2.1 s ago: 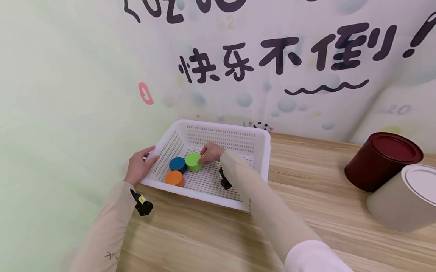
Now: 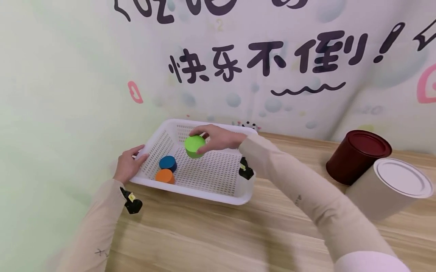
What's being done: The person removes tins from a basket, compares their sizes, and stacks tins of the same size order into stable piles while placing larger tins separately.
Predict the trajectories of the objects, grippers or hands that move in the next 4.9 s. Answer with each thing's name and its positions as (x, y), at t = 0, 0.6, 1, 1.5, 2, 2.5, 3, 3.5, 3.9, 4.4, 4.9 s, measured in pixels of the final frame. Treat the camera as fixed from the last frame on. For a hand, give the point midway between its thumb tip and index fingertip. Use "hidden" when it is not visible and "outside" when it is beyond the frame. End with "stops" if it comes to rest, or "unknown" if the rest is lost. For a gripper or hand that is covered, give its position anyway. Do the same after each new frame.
small green tin: (195, 147) (258, 148) (286, 160) (299, 178) stops
right hand: (192, 145) (255, 146) (284, 157) (297, 175) (298, 178) (300, 176) (296, 147) (247, 134) (205, 141) (178, 138) (173, 146)

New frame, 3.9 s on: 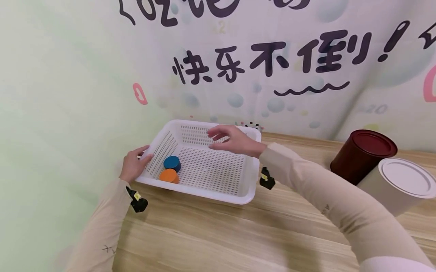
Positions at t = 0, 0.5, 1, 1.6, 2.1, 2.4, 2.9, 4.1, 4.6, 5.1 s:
small blue tin: (172, 164) (172, 164) (172, 164) (172, 163) (175, 164) (175, 164) (180, 168) (182, 173) (186, 164) (197, 161)
right hand: (208, 141) (181, 138) (176, 147) (172, 160) (179, 159) (176, 159) (182, 163) (181, 171) (185, 162) (197, 160)

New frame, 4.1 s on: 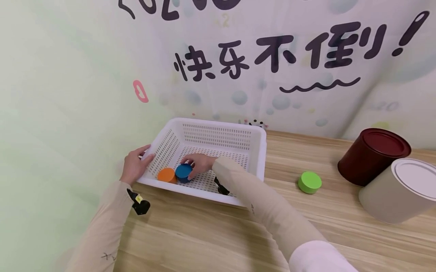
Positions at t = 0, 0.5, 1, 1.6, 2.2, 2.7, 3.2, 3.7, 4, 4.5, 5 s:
small blue tin: (184, 173) (188, 164) (200, 162) (269, 155) (317, 170) (318, 177) stops
right hand: (184, 172) (187, 162) (200, 161) (267, 154) (315, 167) (318, 173) (317, 173) (321, 170) (318, 151) (258, 125) (203, 114)

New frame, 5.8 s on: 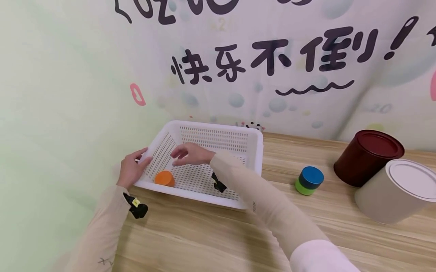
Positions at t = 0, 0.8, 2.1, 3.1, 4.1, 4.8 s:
small orange tin: (164, 179) (164, 178) (173, 180) (178, 176) (189, 157) (253, 158)
right hand: (171, 161) (165, 176) (173, 179) (176, 175) (186, 158) (250, 159)

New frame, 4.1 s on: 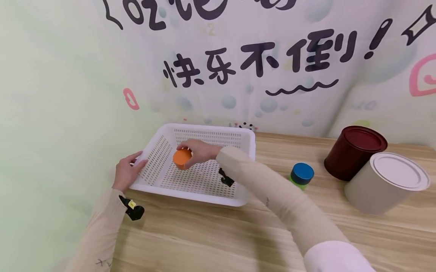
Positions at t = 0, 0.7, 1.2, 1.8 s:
small orange tin: (183, 158) (245, 157) (299, 152) (307, 165)
right hand: (180, 160) (242, 157) (295, 151) (305, 163)

